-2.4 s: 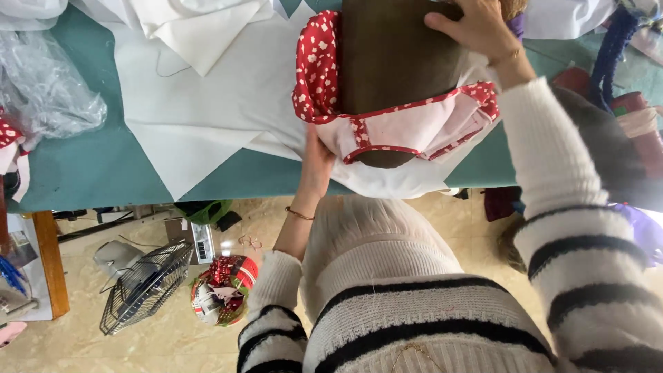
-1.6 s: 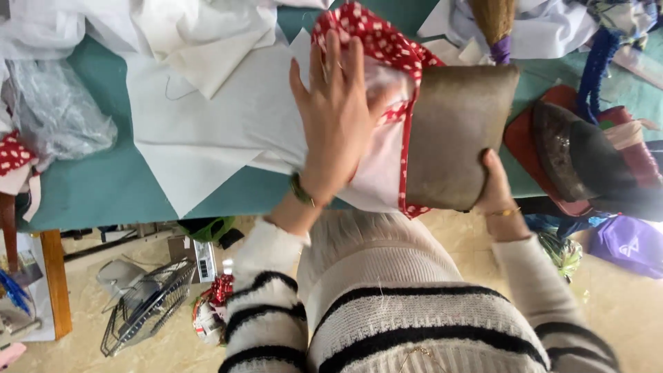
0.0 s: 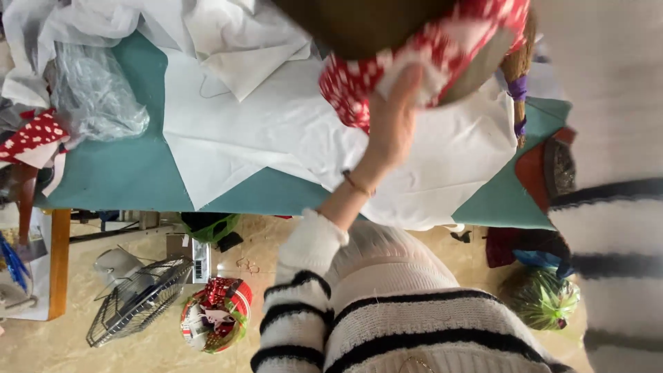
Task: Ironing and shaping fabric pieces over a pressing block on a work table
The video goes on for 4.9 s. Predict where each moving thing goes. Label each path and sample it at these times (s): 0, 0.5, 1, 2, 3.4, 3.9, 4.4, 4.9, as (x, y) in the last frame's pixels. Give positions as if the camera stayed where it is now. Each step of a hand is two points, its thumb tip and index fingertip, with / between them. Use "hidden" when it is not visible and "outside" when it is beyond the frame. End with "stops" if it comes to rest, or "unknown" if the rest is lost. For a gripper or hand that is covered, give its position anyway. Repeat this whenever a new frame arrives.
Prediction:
brown pressing block: (414, 26) (393, 143) (396, 136) (426, 110) (443, 113) (446, 127) stops
red floral garment with white lining: (420, 67) (457, 154) (452, 139) (462, 154) (490, 145) (459, 171) (456, 173) (430, 166)
left hand: (414, 87)/(416, 66) (394, 190)/(403, 192) (367, 192)/(363, 182) (350, 152)/(354, 132) (500, 142)/(483, 140) (432, 100)/(400, 84) (431, 150)/(420, 134) (387, 131)/(389, 129)

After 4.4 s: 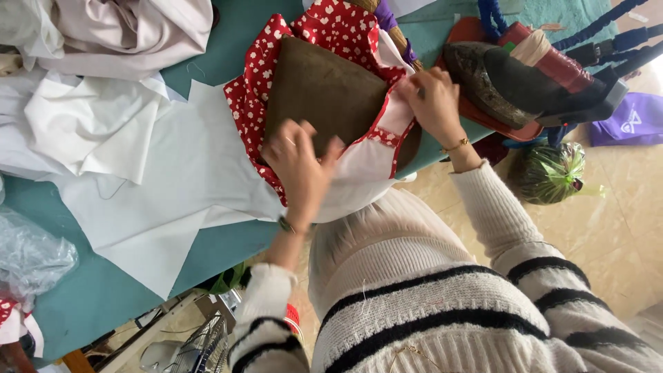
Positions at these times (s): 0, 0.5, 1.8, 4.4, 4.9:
red floral garment with white lining: (368, 140) (342, 146) (348, 145) (343, 146) (331, 145)
steam iron with red handle: (526, 81) (526, 81) (527, 83) hidden (509, 85)
left hand: (327, 137)/(306, 129) (277, 142)/(278, 140) (339, 125)/(340, 91) (324, 129)/(322, 137) (275, 106)/(286, 112)
right hand: (402, 78)/(408, 91) (386, 74)/(394, 78) (514, 70)/(553, 67) unknown

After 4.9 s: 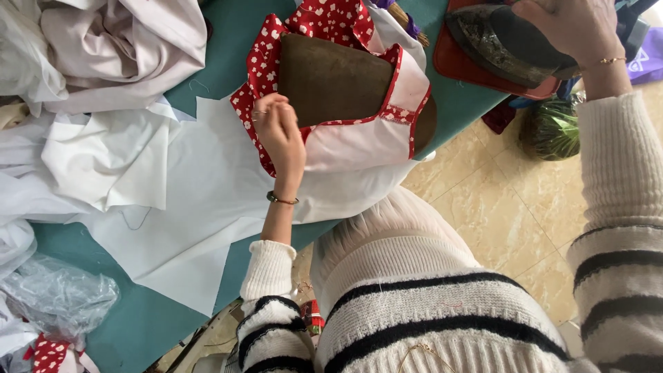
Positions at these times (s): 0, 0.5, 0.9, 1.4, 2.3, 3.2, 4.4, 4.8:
red floral garment with white lining: (347, 137) (357, 137) (354, 136) (347, 139) (341, 140) (323, 138) (339, 147) (350, 140)
steam iron with red handle: (518, 41) (488, 107) (457, 172) (449, 164) (447, 155) (451, 149) (425, 153) (438, 190)
left hand: (286, 108)/(296, 112) (404, 97)/(424, 81) (437, 101)/(429, 97) (431, 93)/(424, 86) (419, 85)/(409, 79) (370, 143)/(362, 104) (314, 144)/(319, 122) (428, 100)/(443, 93)

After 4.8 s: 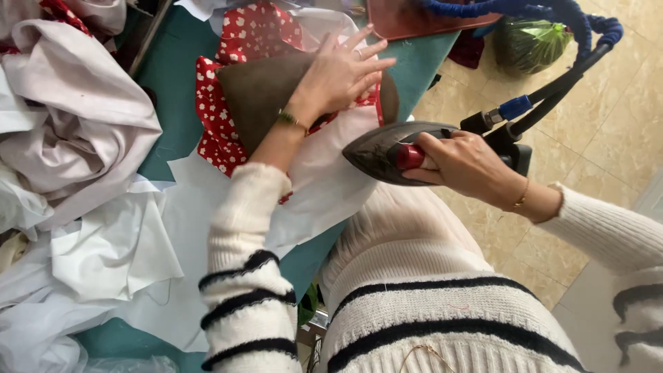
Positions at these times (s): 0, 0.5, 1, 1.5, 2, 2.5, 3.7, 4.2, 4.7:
brown pressing block: (285, 95) (285, 95) (285, 95) (285, 95) (285, 95) (285, 95) (285, 95) (299, 87) (294, 86)
steam iron with red handle: (425, 155) (423, 128) (411, 125) (445, 157) (388, 79) (420, 92) outside stops
left hand: (379, 73)/(392, 58) (358, 43)/(356, 59) (357, 53)/(340, 66) (337, 38)/(338, 30) (365, 175)/(347, 145) (362, 170)/(341, 144) (335, 169)/(312, 161) (264, 148)/(257, 146) (288, 156)/(228, 133)
right hand: (407, 173)/(429, 153) (401, 136)/(421, 112) (393, 138)/(422, 125) (425, 154)/(443, 140) (356, 68)/(386, 47) (402, 93)/(424, 74) outside (407, 95)/(400, 87) (412, 77)/(396, 64)

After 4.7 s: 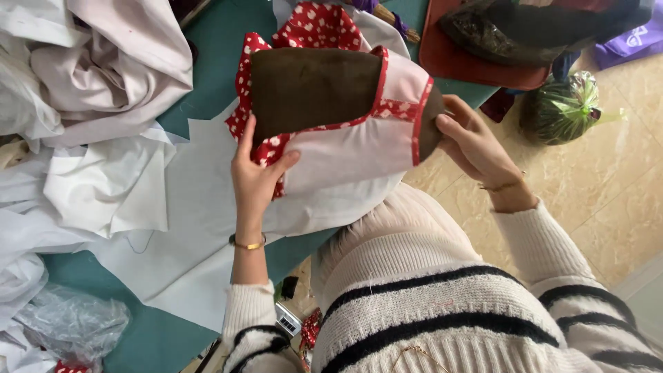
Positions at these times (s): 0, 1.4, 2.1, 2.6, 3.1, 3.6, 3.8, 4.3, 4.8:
red floral garment with white lining: (342, 145) (344, 128) (345, 117) (345, 117) (345, 117) (357, 127) (354, 130) (337, 131) (337, 131)
steam iron with red handle: (534, 26) (534, 26) (534, 26) (534, 26) (534, 26) (533, 26) (545, 32) (438, 125) (465, 147)
left hand: (302, 152)/(253, 112) (304, 110)/(287, 114) (329, 114)/(321, 92) (405, 132)/(403, 89) (403, 130)/(403, 89) (409, 82)/(400, 90) (404, 78)/(409, 78) (336, 103)/(310, 65) (312, 113)/(308, 96)
right hand: (438, 117)/(428, 100) (422, 101)/(419, 103) (432, 79)/(428, 86) (413, 109)/(410, 76) (402, 159)/(412, 95) (508, 19)/outside (532, 20)/outside (408, 137)/(412, 94) (448, 148)/(462, 124)

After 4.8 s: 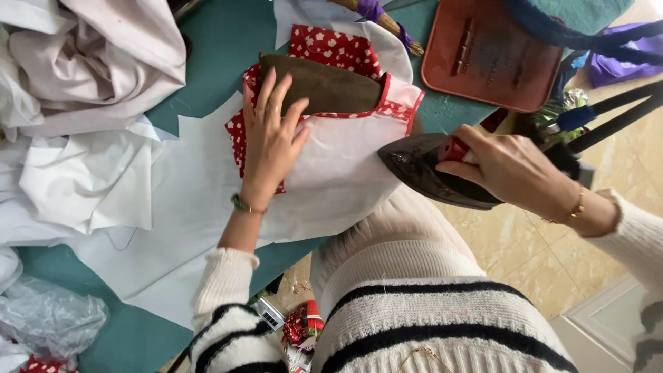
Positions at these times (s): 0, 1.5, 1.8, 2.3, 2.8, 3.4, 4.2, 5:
brown pressing block: (329, 93) (329, 93) (329, 93) (329, 93) (329, 93) (306, 132) (295, 42) (282, 184)
red floral garment with white lining: (331, 140) (311, 145) (321, 138) (333, 136) (333, 136) (331, 162) (100, 251) (45, 333)
steam iron with red handle: (461, 169) (389, 124) (424, 130) (532, 105) (528, 41) stops
left hand: (308, 121)/(305, 104) (277, 131)/(271, 131) (290, 139)/(276, 131) (366, 170)/(348, 142) (291, 181)/(277, 171) (280, 200)/(279, 206) outside outside
right hand: (443, 169)/(459, 146) (363, 132)/(378, 95) (403, 138)/(417, 107) (499, 85)/(526, 82) (421, 27)/(445, 9) (281, 125)/(272, 79) outside (185, 224)/(132, 192)

